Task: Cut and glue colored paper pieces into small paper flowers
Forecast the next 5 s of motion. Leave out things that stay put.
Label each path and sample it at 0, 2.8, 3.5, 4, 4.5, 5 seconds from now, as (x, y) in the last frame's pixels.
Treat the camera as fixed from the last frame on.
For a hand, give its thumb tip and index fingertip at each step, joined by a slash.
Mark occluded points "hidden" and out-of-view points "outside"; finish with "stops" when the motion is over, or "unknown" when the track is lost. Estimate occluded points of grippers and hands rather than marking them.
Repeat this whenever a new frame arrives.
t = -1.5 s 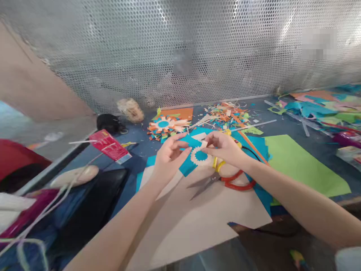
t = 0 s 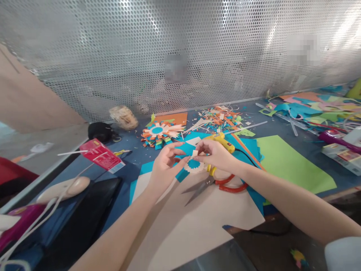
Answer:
small peach and blue paper flower: (193, 162) (183, 146) (174, 144) (169, 153) (161, 197) (141, 158)
left hand: (189, 157)/(183, 145) (184, 151)/(176, 147) (174, 150)/(166, 145) (169, 159)/(159, 153) (158, 202)/(128, 179) (144, 163)/(124, 151)
right hand: (193, 159)/(197, 152) (221, 146)/(222, 142) (207, 166)/(207, 160) (200, 166)/(204, 156) (198, 172)/(204, 156) (196, 168)/(205, 153)

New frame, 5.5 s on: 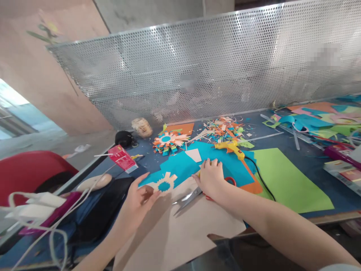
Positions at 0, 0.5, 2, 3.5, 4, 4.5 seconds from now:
small peach and blue paper flower: (164, 186) (159, 170) (152, 182) hidden hidden (195, 147)
large peach paper sheet: (175, 230) (175, 230) (175, 230) (175, 207) (172, 208) (176, 213)
left hand: (162, 189)/(150, 172) (156, 174)/(145, 158) (151, 185)/(138, 164) unknown
right hand: (193, 174)/(204, 161) (194, 173)/(203, 161) (195, 173)/(202, 161) (198, 173)/(198, 161) (197, 173)/(199, 161) (201, 170)/(201, 166)

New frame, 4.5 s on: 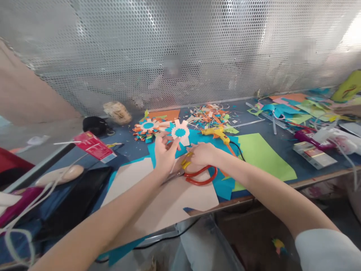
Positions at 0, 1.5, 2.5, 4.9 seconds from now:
small peach and blue paper flower: (180, 132) (184, 149) (164, 137) hidden
scissors with red and yellow handles: (183, 172) (181, 171) (182, 171) (197, 170)
left hand: (181, 139)/(170, 135) (182, 145)/(179, 150) (161, 132)/(158, 130) unknown
right hand: (187, 155)/(187, 152) (187, 146)/(192, 150) (190, 176)/(182, 162) unknown

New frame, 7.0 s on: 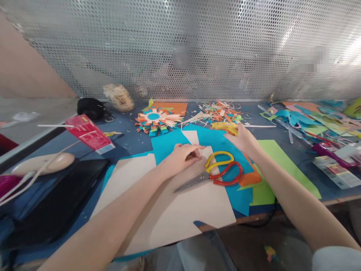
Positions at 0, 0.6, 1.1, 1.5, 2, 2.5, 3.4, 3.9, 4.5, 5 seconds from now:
yellow hot glue gun: (227, 128) (223, 131) (218, 125) (217, 125) (216, 126) (216, 125) (222, 127) (222, 133) stops
small peach paper strip: hidden hidden hidden hidden hidden hidden hidden hidden (206, 162) (206, 147)
small blue paper sheet: (168, 145) (168, 145) hidden hidden hidden hidden hidden hidden hidden (171, 157)
left hand: (200, 159)/(205, 149) (201, 155)/(203, 147) (187, 138)/(183, 128) (186, 138)/(181, 127) (186, 138)/(181, 127) (188, 138)/(183, 128) (189, 139)/(184, 129) (194, 145)/(187, 129) (204, 156)/(205, 140) (183, 158)/(174, 149)
right hand: (226, 134)/(233, 131) (221, 137)/(229, 132) (219, 139)/(225, 127) (220, 139)/(224, 129) (220, 139)/(223, 132) (221, 139)/(223, 131) (222, 136)/(227, 131) (221, 136)/(223, 132) (205, 154)/(205, 156) (209, 144)/(211, 143)

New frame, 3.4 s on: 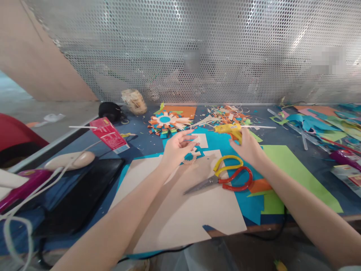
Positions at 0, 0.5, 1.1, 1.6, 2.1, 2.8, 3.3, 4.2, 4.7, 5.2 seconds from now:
small peach and blue paper flower: (190, 157) (190, 157) (190, 157) (190, 157) (191, 163) (201, 165) (191, 139) (213, 147) (214, 145) (220, 148)
small peach paper strip: hidden hidden (216, 165) (216, 150) (217, 149) (216, 155) (219, 154) (221, 150) (223, 147) (225, 144)
small blue paper sheet: hidden hidden hidden (182, 159) (190, 156) (196, 161) (197, 149) (199, 145) (200, 143) (201, 141)
left hand: (199, 142)/(194, 132) (204, 148)/(197, 132) (214, 159)/(215, 144) (193, 160)/(184, 152) (194, 150)/(188, 140) (202, 150)/(199, 140) (180, 129)/(172, 120) (199, 154)/(204, 141) (197, 155)/(205, 139) (203, 153)/(207, 150)
right hand: (231, 140)/(236, 135) (231, 139)/(232, 135) (215, 158)/(214, 159) (219, 147)/(221, 147) (218, 149)/(222, 147) (218, 153)/(220, 152) (221, 152)/(222, 150) (224, 148)/(225, 146) (226, 146)/(226, 145) (228, 142)/(229, 142)

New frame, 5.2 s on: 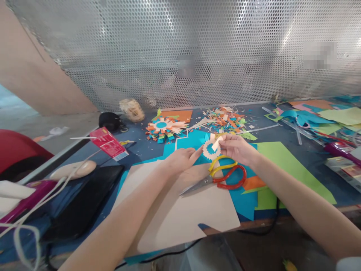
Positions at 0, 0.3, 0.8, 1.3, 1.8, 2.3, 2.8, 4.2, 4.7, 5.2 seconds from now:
small peach and blue paper flower: (212, 148) (216, 152) (214, 155) (214, 153) (214, 151) (214, 149) (201, 145) (200, 151) stops
small peach paper strip: (217, 144) (217, 143) (216, 146) (217, 143) (218, 142) (218, 141) (212, 147) (218, 137) stops

